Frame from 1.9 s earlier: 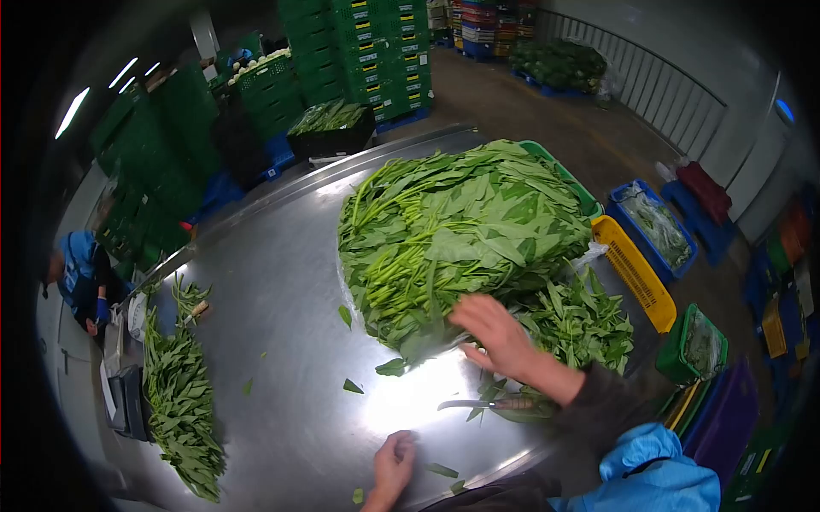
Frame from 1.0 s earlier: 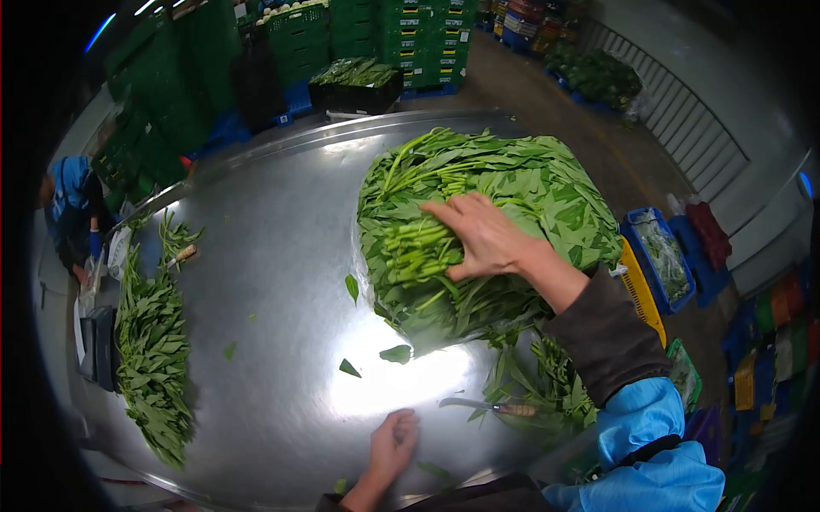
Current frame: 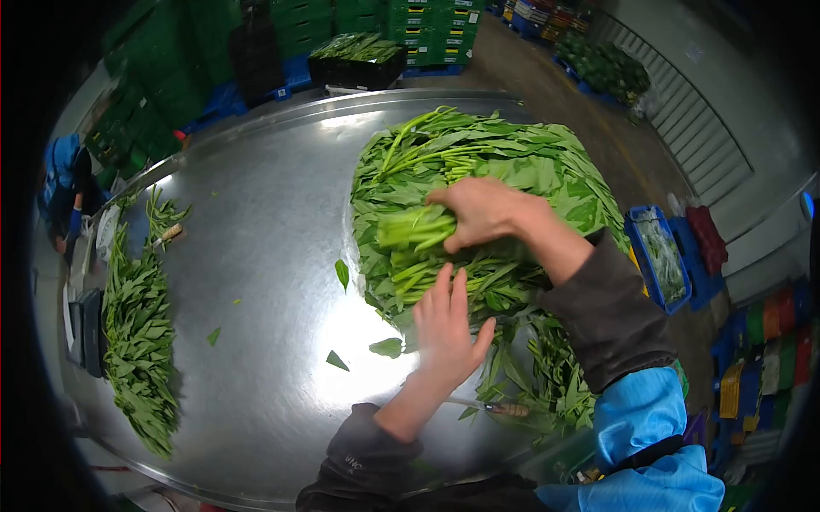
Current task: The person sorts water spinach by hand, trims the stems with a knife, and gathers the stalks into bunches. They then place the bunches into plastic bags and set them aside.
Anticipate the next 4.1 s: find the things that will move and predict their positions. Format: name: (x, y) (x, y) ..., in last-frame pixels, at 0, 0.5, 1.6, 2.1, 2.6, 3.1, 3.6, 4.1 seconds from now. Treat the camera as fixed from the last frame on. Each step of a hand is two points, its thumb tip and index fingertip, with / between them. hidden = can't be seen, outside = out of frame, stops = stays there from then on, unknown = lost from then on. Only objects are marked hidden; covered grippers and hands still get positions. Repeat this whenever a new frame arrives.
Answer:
bunch of water spinach: (468, 230) (464, 239) (488, 221) (481, 252) (492, 235) (496, 258) (746, 245) outside
left hand: (488, 325)/(464, 276) (486, 330)/(474, 286) (483, 318)/(472, 277) (482, 324)/(467, 279) (480, 313)/(459, 269) (484, 307)/(456, 260) (477, 301)/(467, 260) (445, 378)/(412, 292)
right hand: (454, 245)/(437, 197) (449, 251)/(441, 215) (475, 231)/(457, 179) (466, 263)/(435, 221) (467, 243)/(459, 192) (470, 254)/(452, 213) (780, 167)/(796, 163) outside/(607, 444)

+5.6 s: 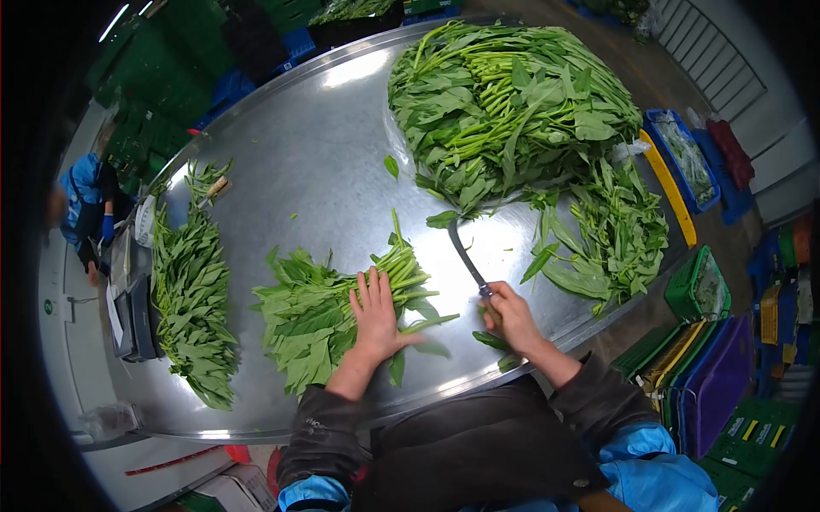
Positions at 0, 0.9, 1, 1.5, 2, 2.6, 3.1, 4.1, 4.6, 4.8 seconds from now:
bunch of water spinach: hidden (342, 295) (341, 297) (343, 309) (331, 311) (330, 300) (333, 303) (335, 319) (333, 308) (332, 312)
curved knife with wooden handle: (479, 279) (411, 223) (436, 234) (563, 245) (422, 269) (436, 294) (414, 293) (490, 290) stops
single water spinach stalk: hidden (416, 263) (423, 280) (508, 325) (377, 315) hidden hidden hidden hidden hidden
right hand: (492, 296)/(482, 293) (409, 233)/(418, 227) (428, 242)/(440, 239) (527, 284)/(531, 281) (405, 289)/(415, 291) (435, 318)/(439, 301) (417, 310)/(427, 303) (419, 344)/(427, 347) (338, 338)/(336, 338) (367, 385)/(373, 388)

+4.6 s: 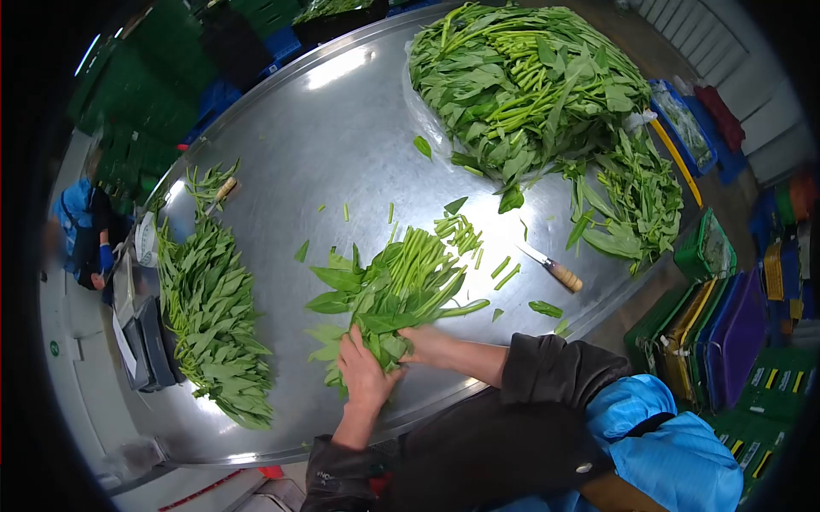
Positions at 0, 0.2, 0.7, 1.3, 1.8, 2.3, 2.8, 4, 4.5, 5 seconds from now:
bunch of water spinach: (388, 297) (386, 302) (409, 291) (412, 305) (418, 313) (400, 334) (418, 331) (428, 324) (423, 325) (460, 336)
left hand: (400, 370)/(356, 326) (381, 357)/(351, 322) (358, 348)/(358, 317) (335, 365)/(356, 326) (346, 369)/(368, 329) (328, 402)/(325, 369) (346, 399)/(333, 371) (362, 376)/(354, 340) (356, 383)/(342, 353) (374, 389)/(382, 367)
right hand: (394, 328)/(388, 330) (433, 374)/(436, 376) (500, 331)/(491, 332) (480, 270)/(470, 252) (422, 302)/(428, 277) (516, 233)/(510, 214) (492, 235)/(475, 230) (446, 266)/(437, 255) (478, 261)/(481, 283) (515, 207)/(505, 198)

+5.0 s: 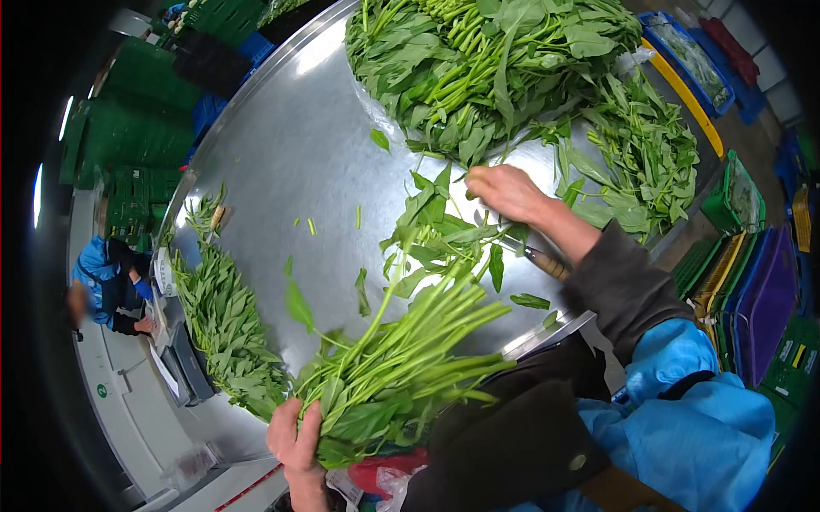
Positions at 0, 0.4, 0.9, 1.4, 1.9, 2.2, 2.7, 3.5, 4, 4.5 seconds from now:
bunch of water spinach: (382, 374) (384, 373) (355, 357) (345, 366) (370, 371) (376, 365) (369, 359) (363, 355) (363, 357) (358, 366)
left hand: (322, 414)/(316, 402) (316, 412)/(303, 396) (307, 407)/(276, 382) (317, 412)/(282, 395) (335, 415)/(304, 396) (342, 411)/(309, 389) (325, 406)/(302, 380) (316, 401)/(298, 375) (321, 408)/(297, 383) (316, 415)/(292, 390)
right hand: (466, 203)/(455, 193) (454, 230)/(428, 239) (457, 229)/(445, 239) (474, 240)/(465, 254) (409, 344)/(419, 322) (403, 326)/(398, 322) (475, 231)/(470, 231) (421, 306)/(420, 304) (417, 293)/(407, 294) (449, 215)/(451, 235)

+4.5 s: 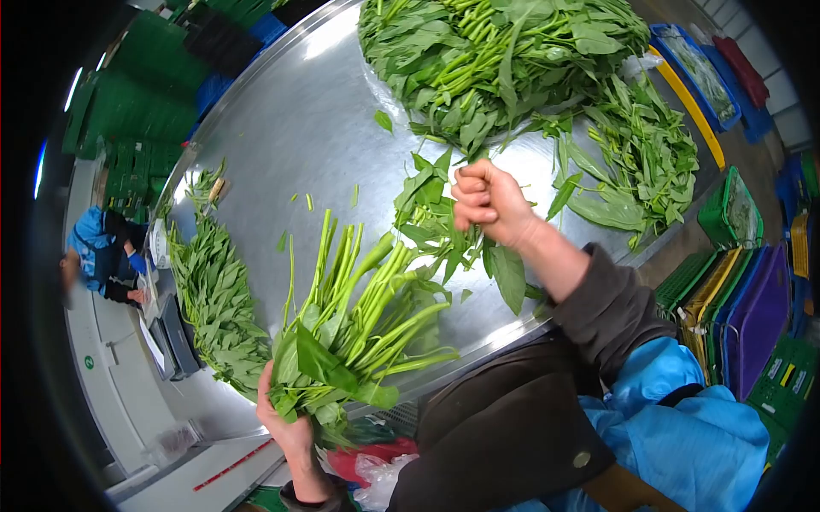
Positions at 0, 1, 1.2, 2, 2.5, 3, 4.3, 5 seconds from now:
bunch of water spinach: (343, 339) (346, 339) (336, 342) (318, 348) (318, 343) (317, 340) (302, 342) (307, 347)
left hand: (297, 387)/(275, 359) (300, 385)/(281, 356) (296, 389)/(280, 361) (295, 388)/(286, 372) (301, 378)/(288, 357) (319, 401)/(299, 369) (317, 409)/(302, 372) (320, 415)/(303, 374)
right hand: (446, 192)/(447, 211) (431, 241)/(431, 235) (435, 267)/(444, 264) (482, 239)/(485, 211) (361, 323)/(367, 329) (387, 277)/(399, 261) (427, 285)/(425, 299) (421, 266)/(458, 289)

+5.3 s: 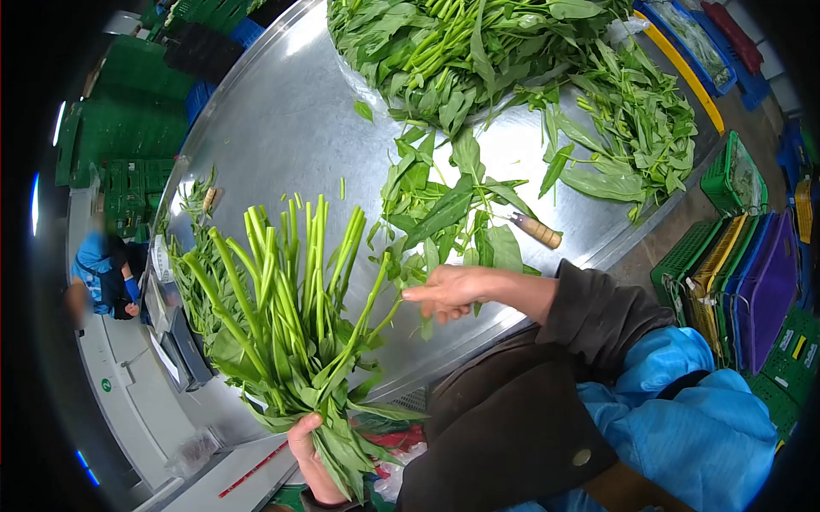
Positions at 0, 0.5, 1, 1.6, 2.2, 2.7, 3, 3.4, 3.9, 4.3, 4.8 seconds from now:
bunch of water spinach: (300, 348) (303, 346) (330, 350) (357, 350) (339, 359) (345, 369) (360, 382) (337, 371) (323, 371) (321, 371) (331, 374)
left hand: (318, 421)/(318, 382) (321, 418)/(313, 382) (336, 416)/(314, 373) (351, 422)/(333, 375) (338, 427)/(320, 381) (344, 442)/(313, 395) (351, 449)/(318, 398) (332, 440)/(314, 394) (321, 439)/(309, 398) (318, 438)/(308, 397) (326, 441)/(318, 398)
right hand: (405, 295)/(435, 310) (393, 283)/(367, 249) (410, 211)/(427, 208) (369, 169)/(350, 191) (350, 203)/(361, 219) (322, 235)/(308, 215) (361, 315)/(360, 310) (377, 196)/(374, 198) (343, 219)/(354, 215) (329, 303)/(329, 290) (345, 278)/(352, 289)

